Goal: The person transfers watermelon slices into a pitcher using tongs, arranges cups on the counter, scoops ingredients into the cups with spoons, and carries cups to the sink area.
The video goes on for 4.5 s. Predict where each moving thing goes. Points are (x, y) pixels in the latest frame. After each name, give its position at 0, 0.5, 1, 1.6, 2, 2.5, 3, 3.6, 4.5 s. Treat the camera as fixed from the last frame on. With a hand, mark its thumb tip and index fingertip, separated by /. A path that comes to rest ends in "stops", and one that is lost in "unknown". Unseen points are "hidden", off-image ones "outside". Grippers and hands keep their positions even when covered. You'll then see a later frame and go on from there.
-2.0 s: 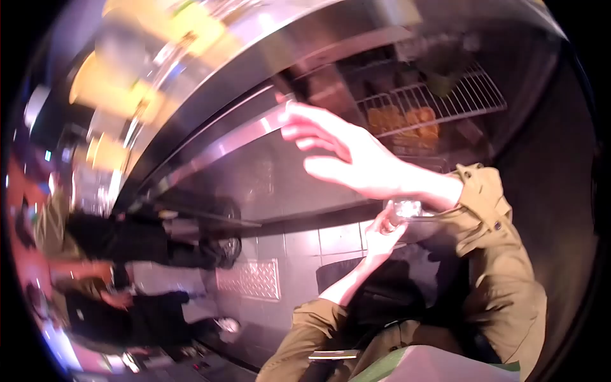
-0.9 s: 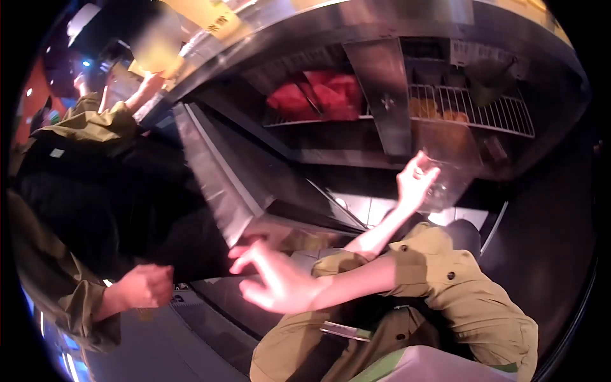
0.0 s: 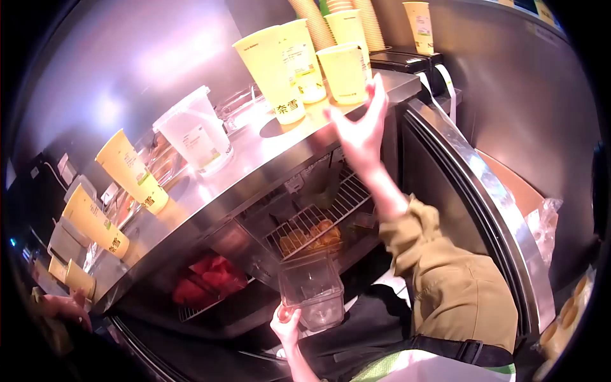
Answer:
clear plastic pitcher: (312, 289) (311, 302) (300, 326) (273, 318) (235, 328) (217, 327) (212, 323) stops
short yellow paper cup: (345, 74) (258, 106) (90, 282) hidden hidden hidden hidden hidden hidden
metal tongs: (195, 282) (195, 282) (195, 282) (195, 282) (197, 269) (189, 277) (196, 279) (195, 300) (200, 309)
red watermelon slice: hidden hidden hidden hidden hidden hidden (184, 289) (191, 317) (206, 322)
left hand: (300, 311)/(287, 302) (301, 319)/(287, 308) (294, 324)/(280, 315) (272, 334)/(257, 329) (236, 336)/(223, 340) (216, 332)/(206, 336) (213, 329)/(202, 334) (216, 330)/(204, 335) (219, 331)/(207, 335)
right hand: (327, 112)/(376, 78) (255, 144)/(287, 74) (99, 299)/(95, 261) (180, 298)/(177, 290) (201, 279)/(203, 274) (196, 270)/(198, 265) (202, 271)/(204, 268) (204, 293)/(202, 285) (205, 302)/(210, 293)

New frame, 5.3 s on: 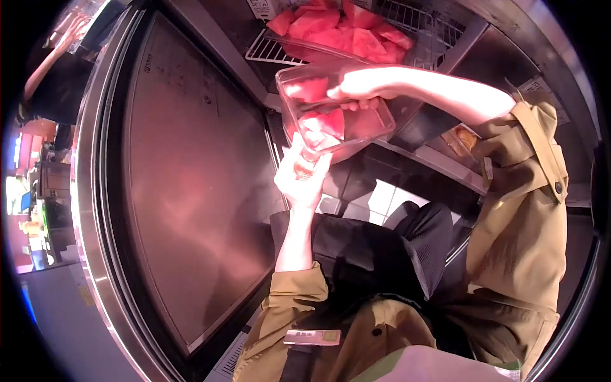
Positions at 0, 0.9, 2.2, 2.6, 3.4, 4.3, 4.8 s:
clear plastic pitcher: (332, 113) (337, 128) (311, 110) (304, 104) (291, 112) (299, 108) (288, 101)
metal tongs: (329, 94) hidden (388, 26) (322, 97) (307, 124) (298, 98) hidden
red watermelon slice: (307, 91) (324, 122) hidden hidden hidden hidden hidden
red watermelon slice: hidden hidden (370, 43) (299, 105) (302, 130) (306, 126) hidden
left hand: (328, 154)/(296, 133) (327, 170)/(297, 150) (309, 129)/(284, 118) (301, 134)/(275, 120) (306, 158)/(280, 140) (298, 151)/(267, 137) (289, 116)/(265, 110)
right hand: (334, 100)/(349, 110) (346, 112)/(354, 107) (394, 27)/(403, 27) (352, 101)/(373, 91) (314, 137)/(318, 131) (323, 96)/(329, 83) (334, 8)/(340, 7)

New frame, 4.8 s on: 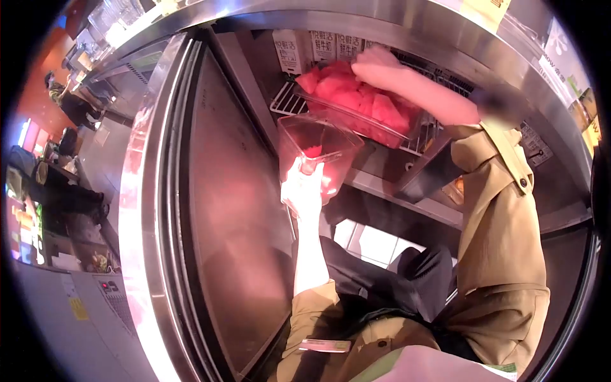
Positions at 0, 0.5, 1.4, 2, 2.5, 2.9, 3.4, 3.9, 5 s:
clear plastic pitcher: (318, 155) (302, 149) (312, 148) (314, 151) (338, 160) (343, 159) (345, 157) (339, 159) (331, 163)
metal tongs: hidden hidden (350, 59) (347, 108) (404, 103) (417, 112) (424, 120) (422, 111) (408, 107)
red watermelon slice: hidden hidden (337, 70) (310, 113) (332, 158) (335, 158) (336, 154) (331, 152) (324, 156)
left hand: (318, 168)/(296, 160) (305, 158)/(284, 153) (312, 166)/(290, 156) (312, 168)/(292, 160) (332, 178)/(311, 165) (338, 177)/(316, 164) (331, 186)/(314, 171) (320, 180)/(308, 172) (306, 204)/(280, 193)
right hand: (362, 76)/(367, 75) (325, 72)/(330, 70) (356, 64)/(362, 56) (362, 112)/(382, 102) (418, 113)/(428, 111) (426, 123)/(440, 123) (438, 136)/(453, 136) (439, 128)/(450, 128) (437, 130)/(431, 132)

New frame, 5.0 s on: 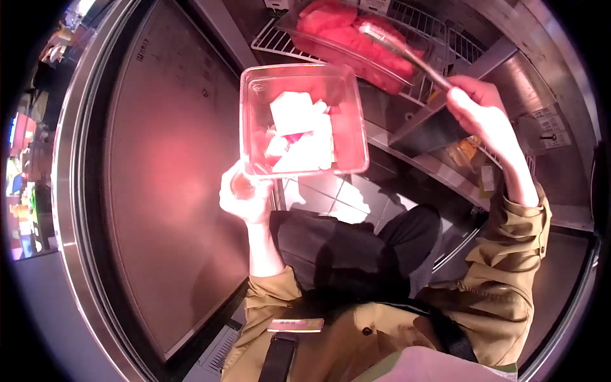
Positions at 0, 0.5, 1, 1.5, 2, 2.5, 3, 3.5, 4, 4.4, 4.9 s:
clear plastic pitcher: (302, 122) (332, 129) (507, 269) hidden hidden hidden hidden hidden hidden hidden hidden
stainless steel fridge door: (559, 282) (559, 282) (559, 282) (545, 319) (526, 177) stops
metal tongs: (409, 55) (381, 77) hidden hidden hidden hidden hidden hidden hidden hidden hidden
red watermelon slice: (293, 113) (322, 123) (499, 212) hidden hidden hidden hidden hidden hidden hidden hidden
left hand: (268, 176)/(241, 161) (317, 164)/(302, 145) outside/(237, 357) unknown
right hand: (446, 92)/(438, 92) (398, 98)/(411, 96) (577, 276)/(581, 269) unknown

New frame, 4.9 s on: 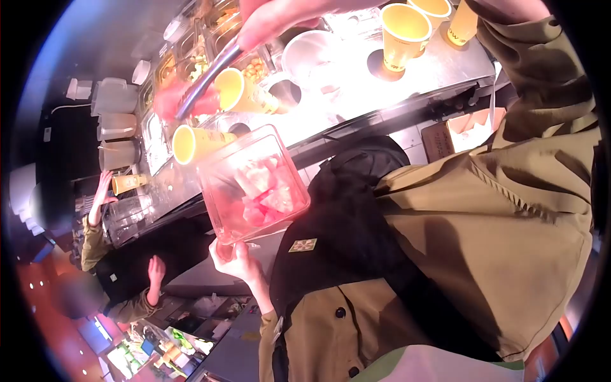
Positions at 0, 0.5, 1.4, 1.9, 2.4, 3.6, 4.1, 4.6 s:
clear plastic pitcher: (254, 186) (288, 190) (282, 192) (341, 201) (397, 242) (471, 213) (460, 196) (463, 182)
metal tongs: (208, 78) hidden hidden (338, 208) (424, 255) (493, 233) (493, 210) (510, 184)
red watermelon slice: (255, 178) (275, 183) (264, 184) (322, 184) (384, 230) (463, 203) (455, 186) (456, 176)
left hand: (240, 238)/(222, 234) (289, 246)/(261, 242) (286, 246)/(255, 239) (344, 258)/(307, 242) (382, 291)/(356, 278) (454, 262)/(442, 251) (446, 247)/(432, 241) (448, 233)/(435, 230)
right hand: (307, 173)/(320, 160) (302, 157)/(314, 139) (292, 167)/(301, 141) (369, 203)/(360, 188) (451, 249)/(454, 240) (516, 230)/(521, 216) (510, 206)/(513, 195) (530, 186)/(521, 173)

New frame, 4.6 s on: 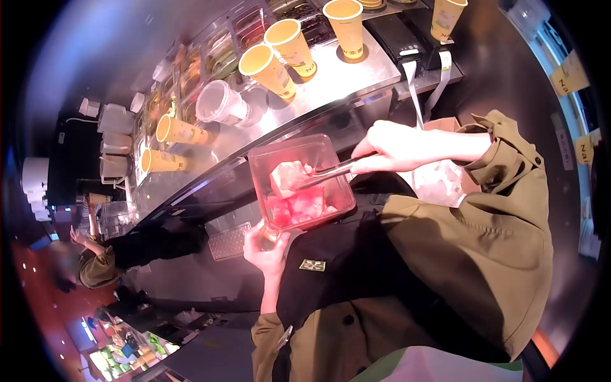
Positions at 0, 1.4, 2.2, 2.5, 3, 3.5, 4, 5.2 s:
clear plastic pitcher: (301, 183) (359, 116) (359, 105) (365, 95) (335, 118) (227, 208) (187, 230) (119, 204)
metal tongs: (327, 174) (421, 90) (403, 1) outside (348, 99) (155, 85) hidden hidden
red watermelon slice: (288, 178) (354, 103) (355, 97) (357, 88) (321, 111) (218, 209) (181, 229) hidden
small watermelon piece: hidden (409, 79) outside hidden hidden hidden hidden hidden
left hand: (283, 230)/(262, 223) (337, 138)/(307, 128) (332, 139)/(309, 121) (335, 133)/(312, 114) (313, 165)/(292, 143) (224, 245)/(211, 241) (190, 254)/(180, 250) (118, 202)/(119, 203)
right hand: (360, 173)/(361, 162) (447, 103)/(439, 111) (431, 15)/(432, 24) outside/(403, 0) (388, 91)/(379, 69) (157, 87)/(171, 78) (180, 134)/(179, 135) (279, 200)/(287, 195)

